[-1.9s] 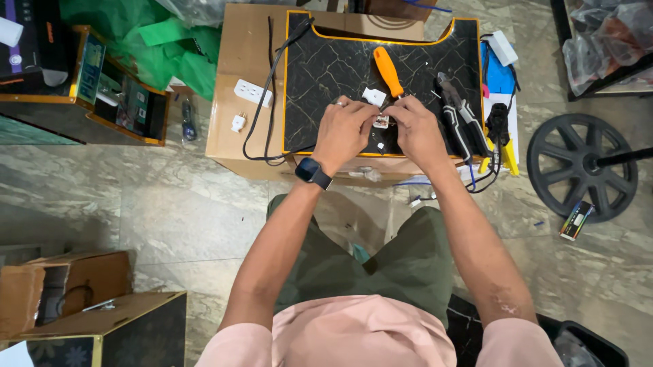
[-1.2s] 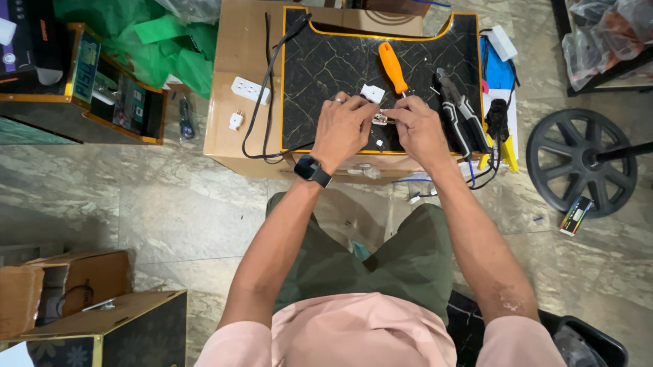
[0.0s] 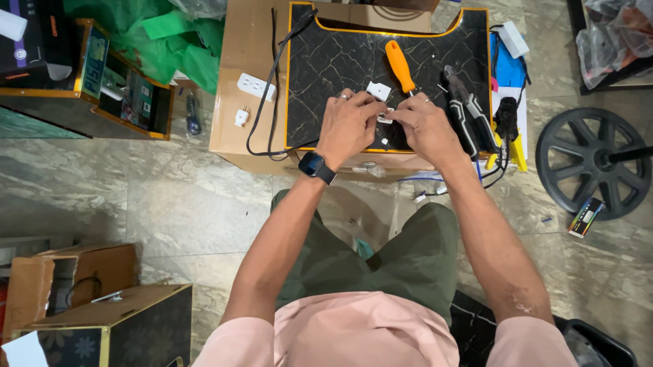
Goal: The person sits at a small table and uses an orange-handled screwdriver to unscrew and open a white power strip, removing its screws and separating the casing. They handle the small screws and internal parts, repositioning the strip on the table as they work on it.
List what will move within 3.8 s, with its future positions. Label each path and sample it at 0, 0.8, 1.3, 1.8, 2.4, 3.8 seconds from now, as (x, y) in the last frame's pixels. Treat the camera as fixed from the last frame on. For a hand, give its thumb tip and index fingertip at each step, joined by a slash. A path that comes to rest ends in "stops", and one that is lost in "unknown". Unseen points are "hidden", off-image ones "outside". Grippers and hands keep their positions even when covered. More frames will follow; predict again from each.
right hand: (404, 124)/(389, 115) (394, 121)/(390, 110) (398, 110)/(399, 104) (397, 109)/(399, 105) (391, 114)/(393, 102) (411, 111)/(422, 104)

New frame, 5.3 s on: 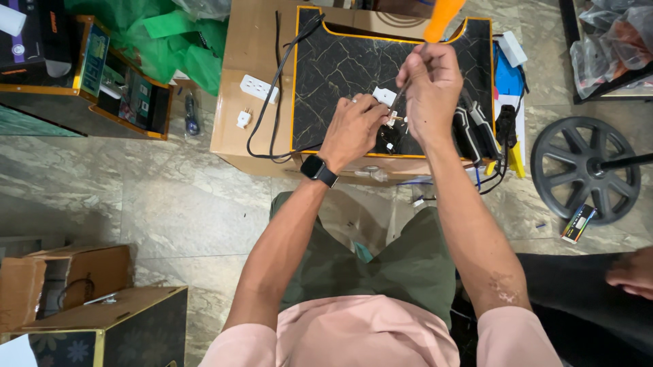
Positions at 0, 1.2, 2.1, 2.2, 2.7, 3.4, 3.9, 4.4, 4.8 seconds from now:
orange-handled screwdriver: (433, 34) (408, 77) stops
small brass plug prong: (398, 118) (392, 105) (385, 110) (385, 110) (386, 105) (381, 104) (382, 104) (379, 104) (385, 102)
left hand: (385, 119)/(387, 116) (381, 109)/(381, 106) (378, 112)/(380, 107) (378, 110)/(380, 105) (378, 111)/(379, 100) (374, 108)/(373, 102) (370, 103)/(368, 99) (374, 106)/(374, 101) (374, 103)/(374, 99)
right hand: (413, 56)/(419, 54) (423, 103)/(423, 93) (393, 109)/(391, 106) (394, 109)/(391, 106) (393, 107)/(396, 103) (382, 110)/(383, 105) (391, 102)/(390, 100) (382, 107)/(385, 102) (392, 102)/(397, 95)

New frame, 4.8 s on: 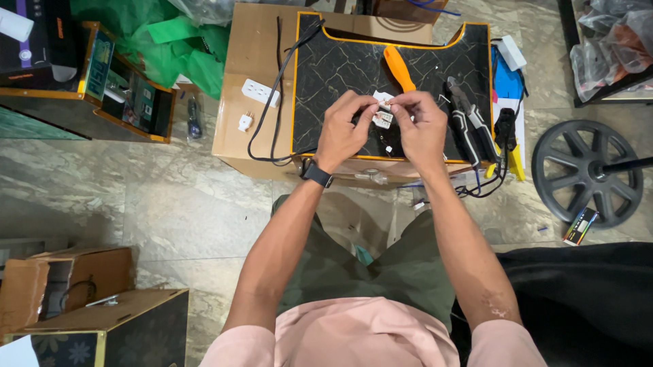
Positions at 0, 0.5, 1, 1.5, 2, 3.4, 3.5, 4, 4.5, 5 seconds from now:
orange-handled screwdriver: (404, 79) (404, 79) (404, 79) (404, 79) (404, 79) (404, 79) (404, 79) (452, 35) (445, 36) (442, 35)
right hand: (392, 105)/(397, 99) (394, 106)/(398, 99) (391, 111)/(394, 104) (384, 117)/(386, 101) (388, 117)/(391, 110) (417, 88)/(420, 84) (410, 98)/(419, 91) (443, 56)/(447, 48) (429, 50)/(431, 30) (428, 50)/(430, 30)

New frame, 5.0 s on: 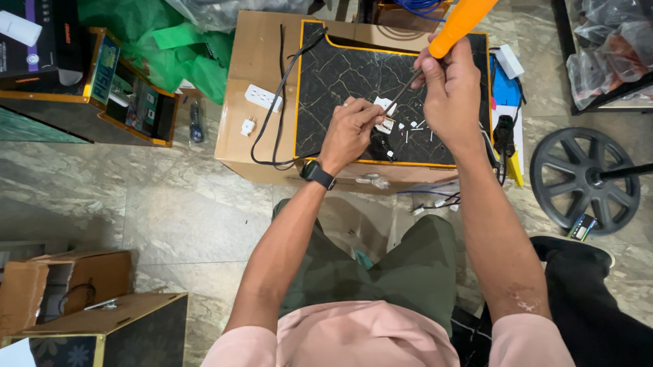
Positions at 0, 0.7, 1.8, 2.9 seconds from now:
orange-handled screwdriver: (443, 44) (429, 44) (438, 43) (409, 87)
left hand: (379, 118)/(384, 112) (375, 119)/(380, 113) (372, 115)/(374, 113) (371, 109)/(373, 103)
right hand: (429, 58)/(430, 39) (402, 61)/(410, 53) (398, 68)/(413, 73) (413, 115)/(420, 108)

